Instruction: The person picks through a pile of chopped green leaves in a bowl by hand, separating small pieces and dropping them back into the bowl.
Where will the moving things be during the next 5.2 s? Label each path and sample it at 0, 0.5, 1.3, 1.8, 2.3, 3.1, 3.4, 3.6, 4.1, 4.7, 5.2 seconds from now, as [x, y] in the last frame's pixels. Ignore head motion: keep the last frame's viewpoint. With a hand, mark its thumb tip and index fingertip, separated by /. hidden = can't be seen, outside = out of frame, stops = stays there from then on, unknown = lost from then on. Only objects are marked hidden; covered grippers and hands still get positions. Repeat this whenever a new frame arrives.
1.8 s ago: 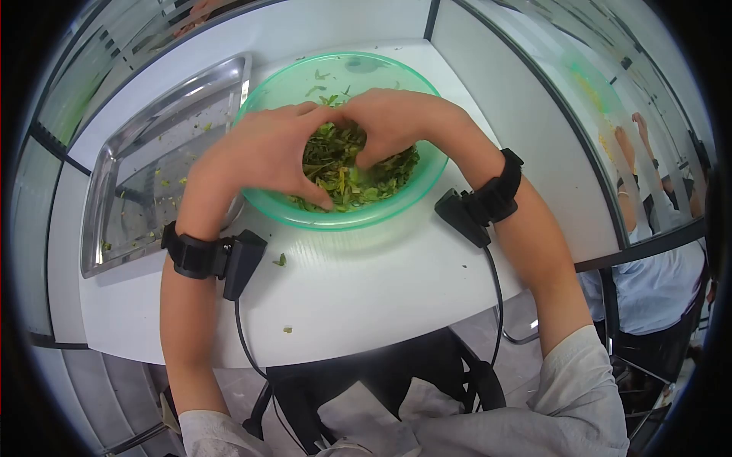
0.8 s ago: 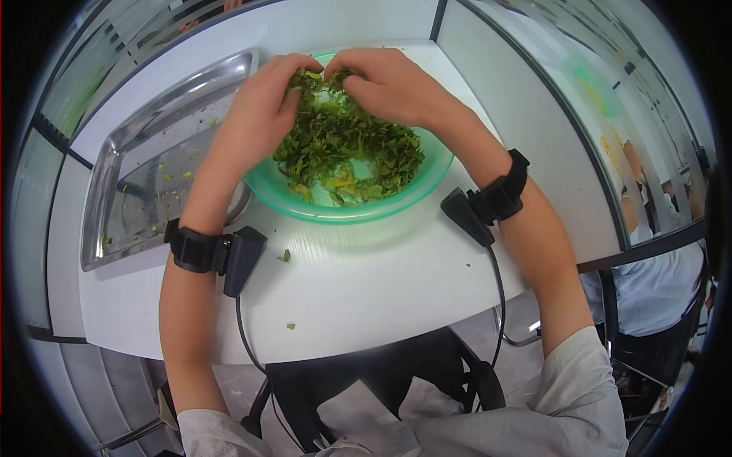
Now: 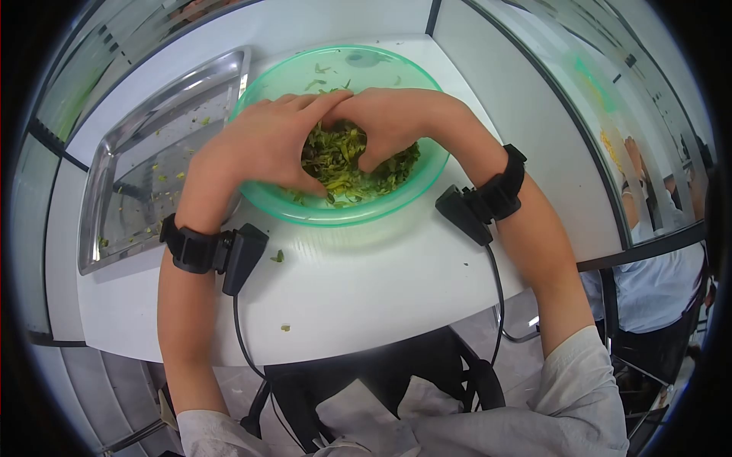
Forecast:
left hand: [315, 176]/[343, 97] [295, 172]/[297, 140] [301, 106]/[306, 77] [312, 153]/[319, 99] [276, 98]/[299, 76] [302, 114]/[310, 94] [300, 105]/[304, 98] [298, 120]/[296, 114] [279, 115]/[297, 117] [305, 124]/[306, 108] [306, 135]/[307, 121]
right hand: [367, 170]/[330, 126] [340, 71]/[323, 47] [351, 166]/[325, 132] [338, 121]/[320, 91] [317, 62]/[328, 48] [324, 56]/[338, 68] [328, 91]/[329, 85] [328, 90]/[324, 82] [337, 91]/[354, 89] [345, 111]/[343, 104] [353, 122]/[347, 115]

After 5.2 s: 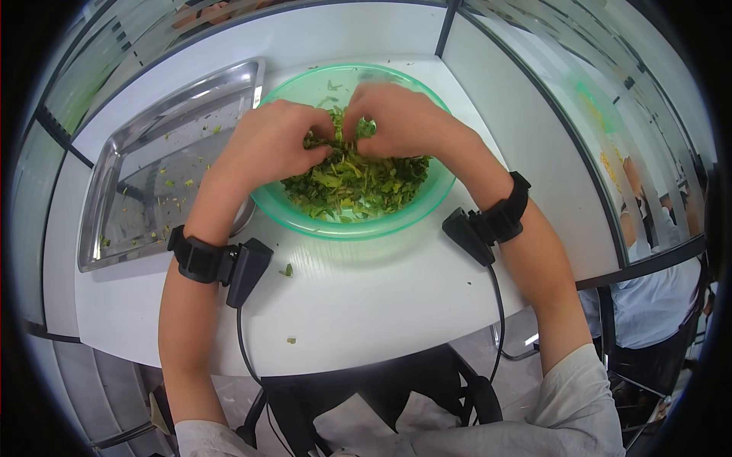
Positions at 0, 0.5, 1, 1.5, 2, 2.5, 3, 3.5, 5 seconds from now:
small green leaf piece: hidden [339, 125] [336, 117] [330, 103] stops
left hand: [320, 152]/[321, 138] [328, 136]/[325, 124] [318, 123]/[315, 116] [321, 116]/[319, 108] [321, 120]/[318, 112] [320, 119]/[317, 111] [321, 122]/[321, 114] [323, 115]/[320, 108] [324, 117]/[325, 109]
right hand: [365, 142]/[360, 135] [352, 127]/[352, 117] [344, 120]/[345, 109] [339, 107]/[340, 100] [340, 114]/[339, 106] [341, 110]/[340, 104] [341, 115]/[340, 108] [341, 109]/[340, 104] [344, 108]/[341, 105]

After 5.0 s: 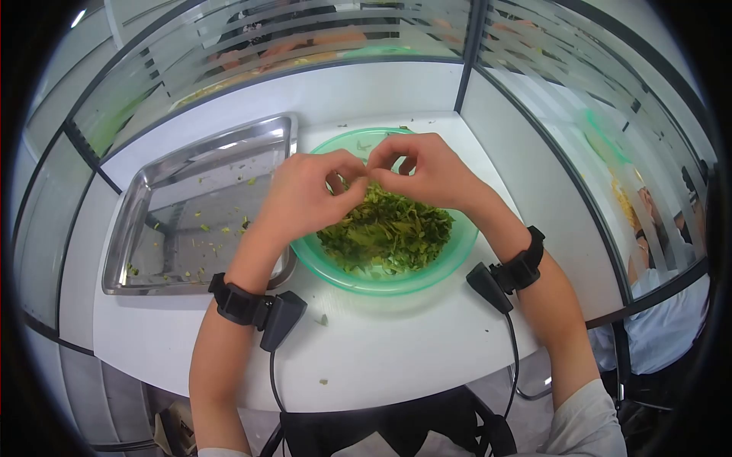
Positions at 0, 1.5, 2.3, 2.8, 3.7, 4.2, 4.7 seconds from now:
left hand: [358, 184]/[359, 176] [357, 188]/[357, 182] [359, 186]/[355, 180] [353, 188]/[349, 184] [350, 179]/[353, 173] [353, 200]/[355, 188] [355, 213]/[360, 199]
right hand: [377, 177]/[374, 174] [373, 186]/[371, 179] [374, 185]/[370, 180] [371, 189]/[369, 183] [394, 190]/[381, 177] [385, 194]/[387, 186] [395, 227]/[391, 215]

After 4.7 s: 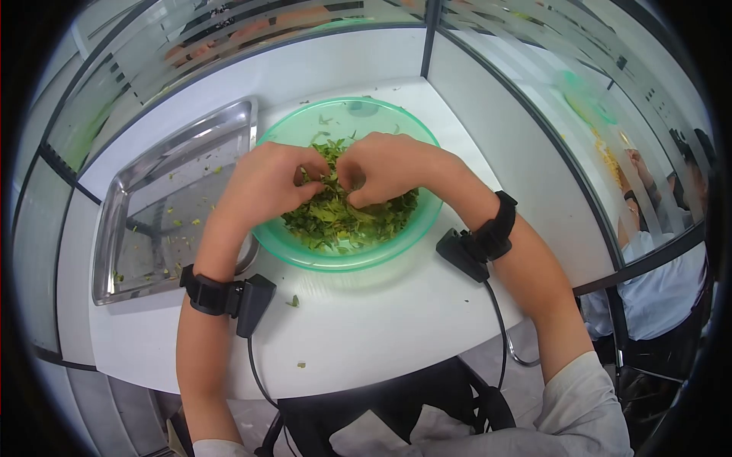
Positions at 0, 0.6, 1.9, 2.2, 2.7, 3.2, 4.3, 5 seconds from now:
small green leaf piece: hidden [322, 152] [325, 154] [326, 155] [327, 154] [328, 153] [321, 141] [322, 133]
left hand: [316, 188]/[320, 174] [320, 177]/[318, 171] [314, 166]/[316, 158] [313, 165]/[314, 155] [306, 169]/[311, 158] [317, 161]/[312, 157] [312, 153]/[308, 144] [313, 159]/[310, 152]
right hand: [358, 199]/[354, 187] [351, 161]/[333, 162] [335, 159]/[322, 141] [339, 164]/[321, 140] [344, 160]/[319, 132] [342, 158]/[319, 130] [330, 144]/[327, 140] [330, 139]/[333, 135]

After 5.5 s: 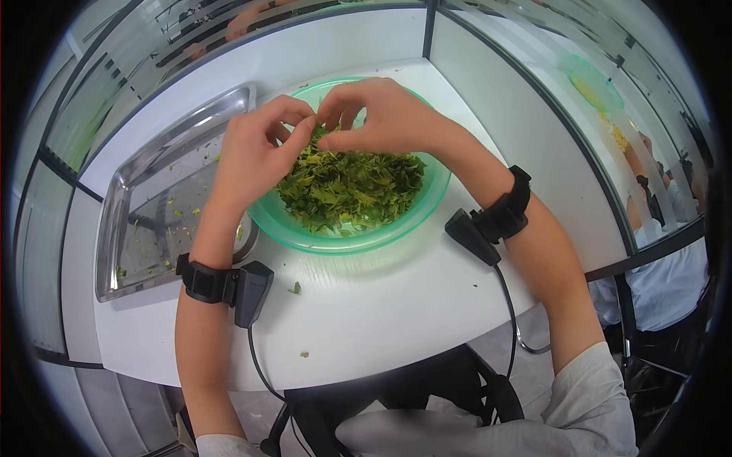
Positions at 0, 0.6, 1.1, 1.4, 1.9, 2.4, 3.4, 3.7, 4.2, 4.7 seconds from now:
small green leaf sprig: hidden hidden hidden hidden hidden hidden hidden [332, 148] [328, 139] [323, 130]
left hand: [309, 125]/[307, 120] [307, 130]/[305, 125] [305, 134]/[301, 129] [309, 127]/[307, 125] [310, 142]/[310, 134] [317, 149]/[311, 148] [311, 154]/[312, 143] [318, 154]/[322, 141] [316, 142]/[313, 138] [317, 139]/[314, 130]
right hand: [324, 143]/[329, 129] [342, 138]/[341, 130] [335, 129]/[334, 120] [334, 131]/[330, 123] [337, 129]/[336, 125] [335, 109]/[344, 108] [362, 167]/[357, 153] [358, 154]/[347, 147] [339, 144]/[333, 143] [336, 140]/[341, 152]

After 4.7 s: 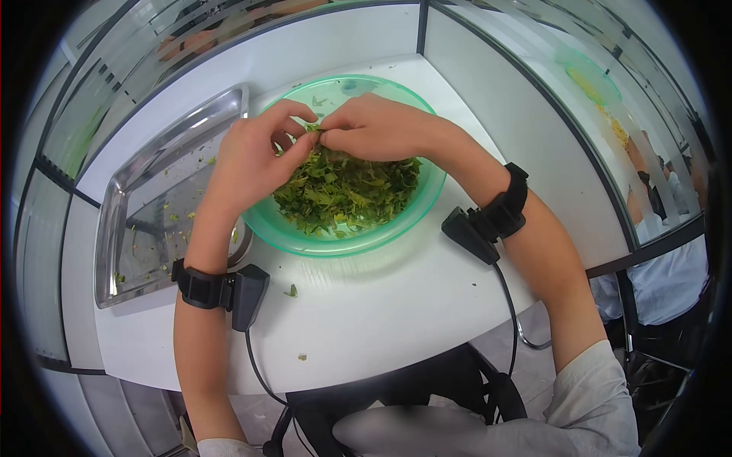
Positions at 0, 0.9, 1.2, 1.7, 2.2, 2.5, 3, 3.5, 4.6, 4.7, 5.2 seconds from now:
left hand: [309, 139]/[306, 130] [303, 127]/[304, 129] [306, 129]/[304, 130] [303, 135]/[304, 130] [301, 132]/[299, 126] [305, 137]/[302, 130] [301, 137]/[302, 130] [284, 144]/[294, 144] [297, 147]/[309, 134] [303, 151]/[309, 140] [304, 143]/[308, 131]
right hand: [328, 140]/[335, 151] [322, 132]/[329, 134] [322, 132]/[326, 124] [324, 134]/[325, 124] [328, 139]/[327, 134] [326, 129]/[320, 122] [335, 129]/[321, 126] [338, 112]/[325, 125] [345, 163]/[340, 156] [338, 150]/[329, 145] [331, 135]/[316, 120]

